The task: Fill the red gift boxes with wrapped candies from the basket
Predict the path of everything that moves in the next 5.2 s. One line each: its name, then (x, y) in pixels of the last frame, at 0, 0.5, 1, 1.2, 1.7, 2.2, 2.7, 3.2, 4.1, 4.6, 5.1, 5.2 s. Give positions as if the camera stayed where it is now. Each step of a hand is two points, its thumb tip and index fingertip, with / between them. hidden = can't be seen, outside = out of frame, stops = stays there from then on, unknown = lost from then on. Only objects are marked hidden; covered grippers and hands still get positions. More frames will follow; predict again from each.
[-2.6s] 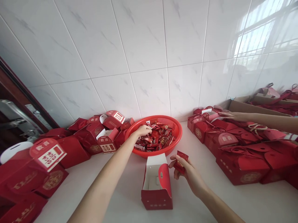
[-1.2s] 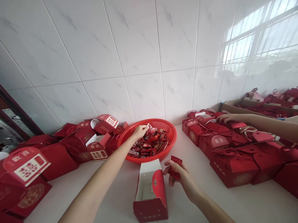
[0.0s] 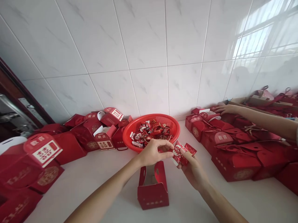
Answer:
dark red and gold candy packet: (189, 151) (185, 152) (183, 152) (183, 152) (184, 151) (186, 151) (188, 151) (187, 152) (186, 152) stops
red candy packet with white round print: (179, 154) (173, 155) (171, 154) (171, 155) (172, 153) (174, 153) (175, 154) (176, 159) (174, 160) stops
small red candy with cream label: hidden hidden hidden hidden (166, 126) (173, 127) (179, 147) (179, 152) (178, 154) stops
left hand: (175, 155)/(175, 151) (159, 129)/(158, 129) (157, 128)/(156, 125) (161, 126)/(161, 123) (169, 127)/(168, 125) (172, 129)/(175, 124) (178, 146)/(183, 144) (173, 145)/(179, 142) (147, 136)/(153, 134) (155, 138)/(153, 136) (157, 133)/(156, 132) (157, 128)/(156, 128)
right hand: (180, 149)/(178, 152) (177, 149)/(170, 148) (174, 154)/(169, 151) (173, 155)/(169, 152) (173, 154)/(170, 150) (175, 152)/(172, 150) (178, 154)/(174, 147) (178, 151)/(174, 152) (176, 153)/(174, 158) stops

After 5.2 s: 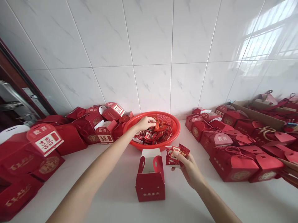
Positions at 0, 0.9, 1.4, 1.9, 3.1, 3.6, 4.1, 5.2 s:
dark red and gold candy packet: (183, 151) (190, 153) (188, 157) (191, 156) (190, 161) (190, 162) (189, 161) (184, 147)
red candy packet with white round print: (172, 159) (175, 159) (173, 161) (174, 159) (172, 165) (172, 169) (171, 168) (170, 158)
small red candy with cream label: (175, 152) (182, 156) (179, 158) (181, 156) (179, 162) (179, 164) (179, 163) (171, 151)
orange-red wrapped candy: (157, 126) (163, 154) (162, 151) (164, 147) (162, 145) (164, 150) (163, 152) (152, 148)
left hand: (157, 125)/(156, 126) (165, 146)/(169, 146) (166, 155)/(169, 138) (165, 155)/(167, 139) (166, 149)/(165, 145) (164, 147)/(164, 150) (162, 149)/(164, 147) (150, 147)/(152, 145)
right hand: (174, 151)/(171, 155) (181, 156)/(173, 151) (177, 158)/(171, 155) (179, 154)/(174, 150) (178, 161)/(170, 158) (178, 166)/(168, 156) (178, 164)/(168, 156) (172, 150)/(167, 150)

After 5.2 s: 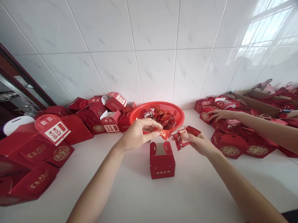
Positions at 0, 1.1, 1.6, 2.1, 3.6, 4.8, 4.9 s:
open red gift box: (162, 161) (165, 163) (165, 162) (152, 162) (129, 160) stops
dark red and gold candy packet: (193, 131) (177, 141) (181, 135) (167, 138) (173, 152) (178, 148) (179, 148)
red candy packet with white round print: (180, 141) (169, 151) (176, 145) (160, 147) (165, 162) (169, 157) (169, 157)
small red candy with cream label: (182, 135) hidden hidden hidden (158, 152) stops
orange-red wrapped candy: (163, 133) (157, 137) hidden hidden hidden hidden hidden
left hand: (162, 133)/(163, 131) (162, 141)/(167, 138) (156, 152)/(162, 143) (139, 149)/(146, 147) (159, 156)/(157, 143) (158, 157)/(155, 149) (158, 157)/(156, 149)
right hand: (182, 134)/(177, 135) (169, 157)/(168, 156) (174, 148)/(172, 147) (157, 150)/(156, 149) (161, 162)/(159, 153) (164, 155)/(162, 148) (163, 156)/(162, 148)

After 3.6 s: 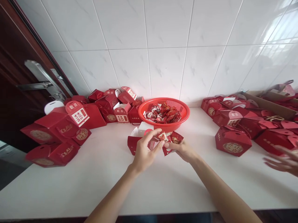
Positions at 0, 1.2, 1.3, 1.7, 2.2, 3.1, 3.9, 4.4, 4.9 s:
dark red and gold candy packet: (176, 139) (181, 136) (181, 136) (181, 137) (182, 136) (185, 134) stops
red candy packet with white round print: (168, 147) (172, 143) (172, 143) (171, 144) (172, 143) stops
small red candy with cream label: (162, 138) (163, 138) (164, 139) (163, 141) (164, 140) (166, 139) (167, 139) (171, 139) (166, 140)
left hand: (163, 141)/(162, 131) (162, 141)/(160, 135) (163, 141)/(161, 135) (162, 141)/(161, 137) (165, 141)/(165, 141) (154, 134)/(159, 132) (158, 139)/(160, 130) (145, 127)/(162, 131) (163, 142)/(163, 137)
right hand: (165, 145)/(163, 140) (167, 140)/(166, 135) (167, 141)/(166, 136) (166, 143)/(165, 136) (168, 141)/(168, 136) (173, 138)/(173, 134) (173, 138)/(172, 133) (174, 137)/(173, 134) (172, 140)/(170, 135)

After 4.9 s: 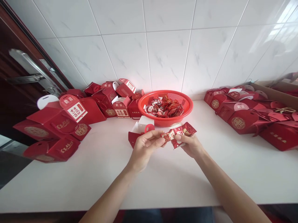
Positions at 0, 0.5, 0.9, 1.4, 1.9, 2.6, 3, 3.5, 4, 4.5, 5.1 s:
dark red and gold candy packet: (189, 129) (186, 130) (185, 130) (181, 131) (182, 132) (184, 131) (183, 133) (185, 133) (182, 133) stops
red candy packet with white round print: (177, 138) (175, 137) (173, 135) (168, 135) (165, 137) (164, 133) (163, 132) (165, 134) (163, 133) (161, 133) (164, 134)
small red candy with cream label: (168, 136) (141, 122) hidden hidden hidden hidden hidden hidden hidden hidden hidden
left hand: (164, 138)/(164, 133) (138, 121)/(139, 118) (157, 134)/(160, 127) (166, 140)/(166, 128) (157, 135)/(159, 128) (159, 133)/(159, 126) (158, 132)/(157, 125) (159, 134)/(159, 125) (164, 135)/(158, 123) (163, 135)/(157, 125) (165, 138)/(163, 130)
right hand: (174, 136)/(171, 130) (173, 135)/(171, 131) (172, 132)/(170, 129) (171, 130)/(166, 129) (170, 133)/(167, 135) (174, 129)/(174, 136) (171, 135)/(172, 141) (174, 135)/(174, 142) (170, 134)/(171, 142) (170, 135)/(171, 143) (169, 140)/(171, 146)

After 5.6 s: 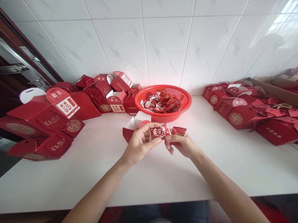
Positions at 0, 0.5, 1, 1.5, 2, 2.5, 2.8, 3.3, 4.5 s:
dark red and gold candy packet: (178, 133) (181, 128) (183, 130) (183, 132) (182, 132) (178, 141) stops
red candy packet with white round print: (159, 132) (160, 131) (164, 136) (165, 136) (164, 130) (164, 129) (163, 130) (164, 130) (135, 125)
left hand: (163, 138)/(160, 127) (163, 138)/(158, 122) (164, 137)/(164, 132) (162, 136)/(165, 135) (160, 133)/(160, 125) (163, 138)/(161, 126) (162, 138)/(161, 125) (162, 140)/(160, 125) (132, 116)/(131, 112)
right hand: (166, 138)/(169, 145) (169, 131)/(166, 129) (167, 134)/(166, 131) (169, 133)/(169, 132) (170, 136)/(168, 127) (173, 121)/(170, 123) (170, 126)/(169, 124) (170, 127)/(170, 124) (174, 123)/(170, 123)

